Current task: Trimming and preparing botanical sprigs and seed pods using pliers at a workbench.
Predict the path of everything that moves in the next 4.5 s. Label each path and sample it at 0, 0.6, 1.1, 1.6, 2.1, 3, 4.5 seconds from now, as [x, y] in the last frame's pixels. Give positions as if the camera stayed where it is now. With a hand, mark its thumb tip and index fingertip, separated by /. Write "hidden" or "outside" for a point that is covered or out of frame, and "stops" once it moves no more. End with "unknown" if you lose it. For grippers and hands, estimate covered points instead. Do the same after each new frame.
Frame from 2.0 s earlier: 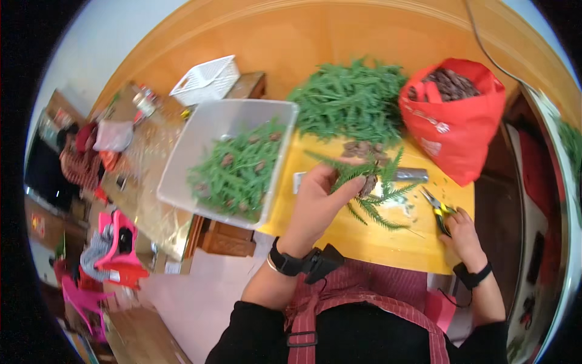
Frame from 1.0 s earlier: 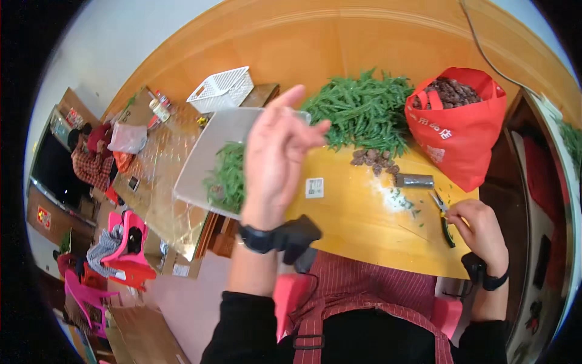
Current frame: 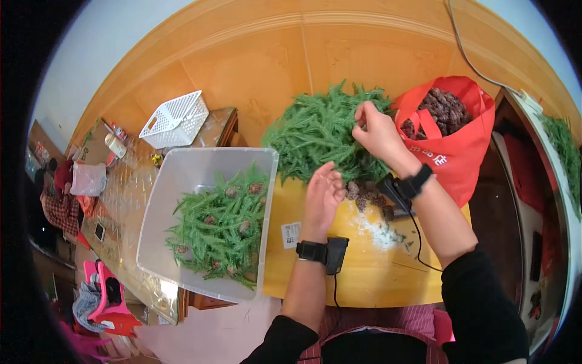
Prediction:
green artificial fir sprig: [356, 127] [406, 211] [406, 211] [404, 196] [405, 193] [407, 199] [409, 293]
left hand: [321, 175]/[331, 164] [400, 218]/[398, 197] [403, 214]/[401, 194] [395, 200]/[398, 189] [398, 191]/[397, 179] [406, 199]/[403, 189] [405, 285]/[405, 270]
right hand: [358, 126]/[360, 115] [428, 211]/[439, 184] [426, 223]/[430, 199] [425, 202]/[423, 187] [418, 206]/[441, 158] [418, 222]/[421, 181] [427, 296]/[435, 290]

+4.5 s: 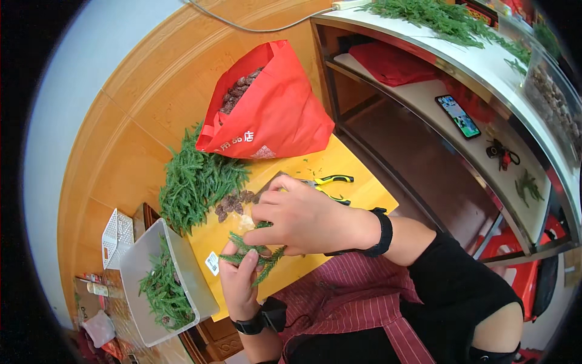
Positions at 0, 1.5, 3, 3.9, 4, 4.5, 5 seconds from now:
green artificial fir sprig: [255, 254] [267, 253] [270, 252] [297, 240] [294, 236] [274, 241] [276, 239]
yellow and black needle-nose pliers: [326, 185] [326, 185] [326, 185] [326, 185] [326, 185] [319, 188] [330, 170]
left hand: [252, 250]/[251, 238] [258, 248]/[253, 247] [263, 253]/[258, 246] [271, 243]/[267, 229] [271, 245]/[265, 235] [259, 250]/[252, 237] [262, 248]/[256, 237]
right hand: [283, 247]/[256, 241] [285, 257]/[257, 228] [294, 250]/[257, 232] [307, 273]/[265, 215] [314, 250]/[277, 199] [340, 199]/[327, 177] [348, 187]/[340, 183]

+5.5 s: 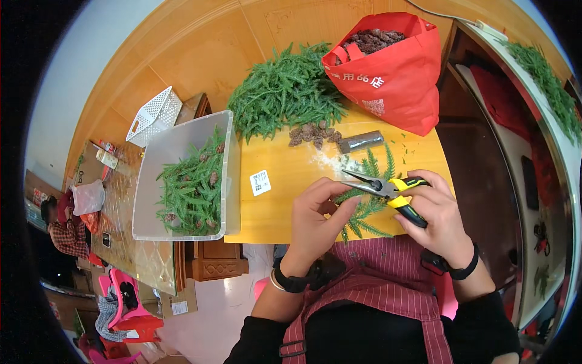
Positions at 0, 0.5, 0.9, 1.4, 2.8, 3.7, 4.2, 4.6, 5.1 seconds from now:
green artificial fir sprig: [366, 197] [365, 200] [363, 207] [341, 229] [284, 192] stops
yellow and black needle-nose pliers: [390, 190] [384, 191] [379, 192] [360, 197] [402, 170] stops
small brown pine cone: hidden hidden hidden hidden hidden [358, 163] [363, 168] stops
thin brown wire: hidden hidden hidden hidden [378, 199] [385, 163] [379, 164] [376, 172] [374, 169]
left hand: [355, 201]/[354, 186] [355, 205]/[356, 192] [353, 206]/[354, 194] [331, 205]/[332, 197] [314, 130]/[311, 123] [361, 178]/[351, 148] [371, 188]/[355, 160] [374, 191]/[356, 164] [360, 180]/[358, 160]
right hand: [402, 217]/[406, 203] [397, 217]/[407, 206] [392, 218]/[403, 204] [373, 219]/[384, 206] [386, 196]/[386, 191] [383, 165]/[389, 158] [377, 174]/[386, 167] [376, 178]/[385, 172] [375, 179]/[383, 173]

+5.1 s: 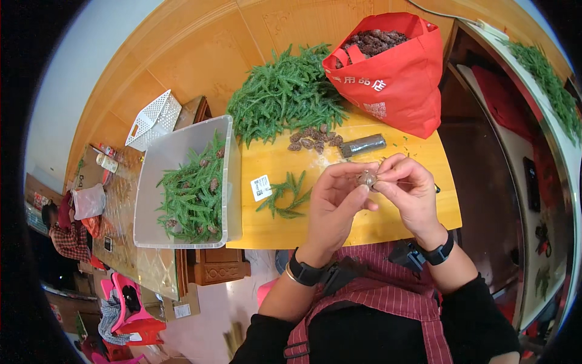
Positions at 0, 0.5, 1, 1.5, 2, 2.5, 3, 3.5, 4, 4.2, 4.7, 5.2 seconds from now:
small brown pine cone: [367, 180] [364, 184] [364, 188] [365, 198] [383, 206] [388, 212] [374, 211] [380, 232] [388, 235] [393, 238] [400, 246] [403, 241]
thin brown wire: [377, 177] [377, 179] [377, 178] [378, 189] [393, 196] [396, 203] [365, 204] [385, 232] [394, 229] [399, 233] [407, 240] [412, 239]
left hand: [363, 188]/[361, 168] [340, 177]/[354, 171] [342, 180]/[355, 172] [345, 188]/[361, 183] [377, 202]/[388, 191] [377, 209]/[391, 195] [363, 207]/[377, 194] [376, 224]/[389, 221] [381, 228]/[392, 220] [386, 233]/[395, 224] [393, 242]/[402, 231] [397, 240]/[403, 228]
right hand: [378, 186]/[387, 181] [382, 187]/[388, 181] [381, 184]/[387, 178] [383, 193]/[385, 186] [398, 203]/[398, 199] [400, 212]/[401, 210] [390, 215]/[389, 202] [394, 261]/[363, 207] [406, 258]/[383, 213] [403, 257]/[394, 218] [410, 264]/[403, 228] [415, 255]/[407, 225]

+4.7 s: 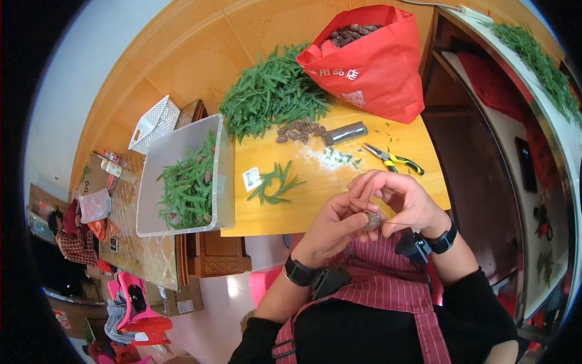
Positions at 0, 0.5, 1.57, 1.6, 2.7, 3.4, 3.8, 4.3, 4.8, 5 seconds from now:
small brown pine cone: [372, 221] [375, 217] [372, 213] [371, 213] [369, 212] [357, 198] [359, 199] [358, 197] [356, 197] [354, 195]
thin brown wire: [376, 214] [382, 214] [368, 203] [368, 203] [367, 198] [364, 195] [363, 191] [361, 189] stops
left hand: [364, 217]/[373, 207] [369, 215]/[375, 204] [369, 220]/[369, 201] [369, 221]/[369, 202] [366, 223]/[365, 195] [350, 201]/[350, 184] [352, 199]/[351, 191] [352, 201]/[349, 194] [352, 201]/[350, 193] [351, 199]/[349, 188]
right hand: [380, 238]/[370, 201] [385, 228]/[375, 199] [373, 200]/[374, 197] [372, 202]/[373, 198] [371, 198]/[378, 194] [371, 206]/[360, 177] [366, 199]/[360, 180] [360, 196]/[356, 183] [358, 199]/[363, 189] [359, 199]/[363, 189]

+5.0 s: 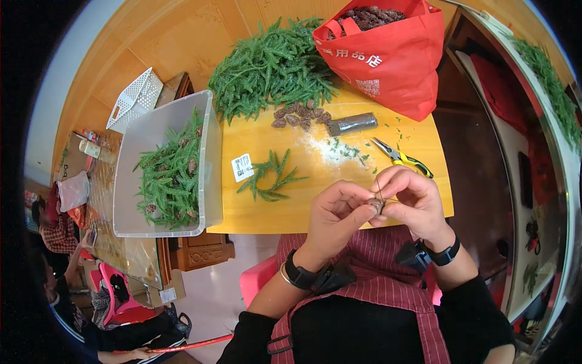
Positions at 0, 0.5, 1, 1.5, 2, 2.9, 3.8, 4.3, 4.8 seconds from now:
yellow and black needle-nose pliers: [398, 157] [398, 157] [398, 157] [398, 161] [422, 164] [399, 190] [400, 192] [403, 193] [404, 195]
small brown pine cone: [375, 207] [372, 208] [372, 208] [354, 193] [342, 186] [348, 193] [351, 189] [355, 191] [358, 196]
thin brown wire: [382, 197] [377, 201] [375, 196] [358, 183] [345, 175] [354, 180] [355, 175] [361, 178] [364, 182]
left hand: [371, 211]/[370, 198] [370, 213]/[370, 202] [369, 211]/[368, 199] [349, 197]/[345, 184] [338, 192]/[336, 172] [344, 199]/[341, 183] [340, 186]/[346, 177] [347, 194]/[347, 181] [350, 198]/[351, 185]
right hand: [383, 214]/[388, 202] [377, 213]/[385, 207] [381, 203]/[385, 198] [402, 174]/[406, 149] [428, 171]/[417, 170] [420, 209]/[422, 201] [409, 207]/[418, 200] [409, 210]/[421, 204] [412, 211]/[423, 206]

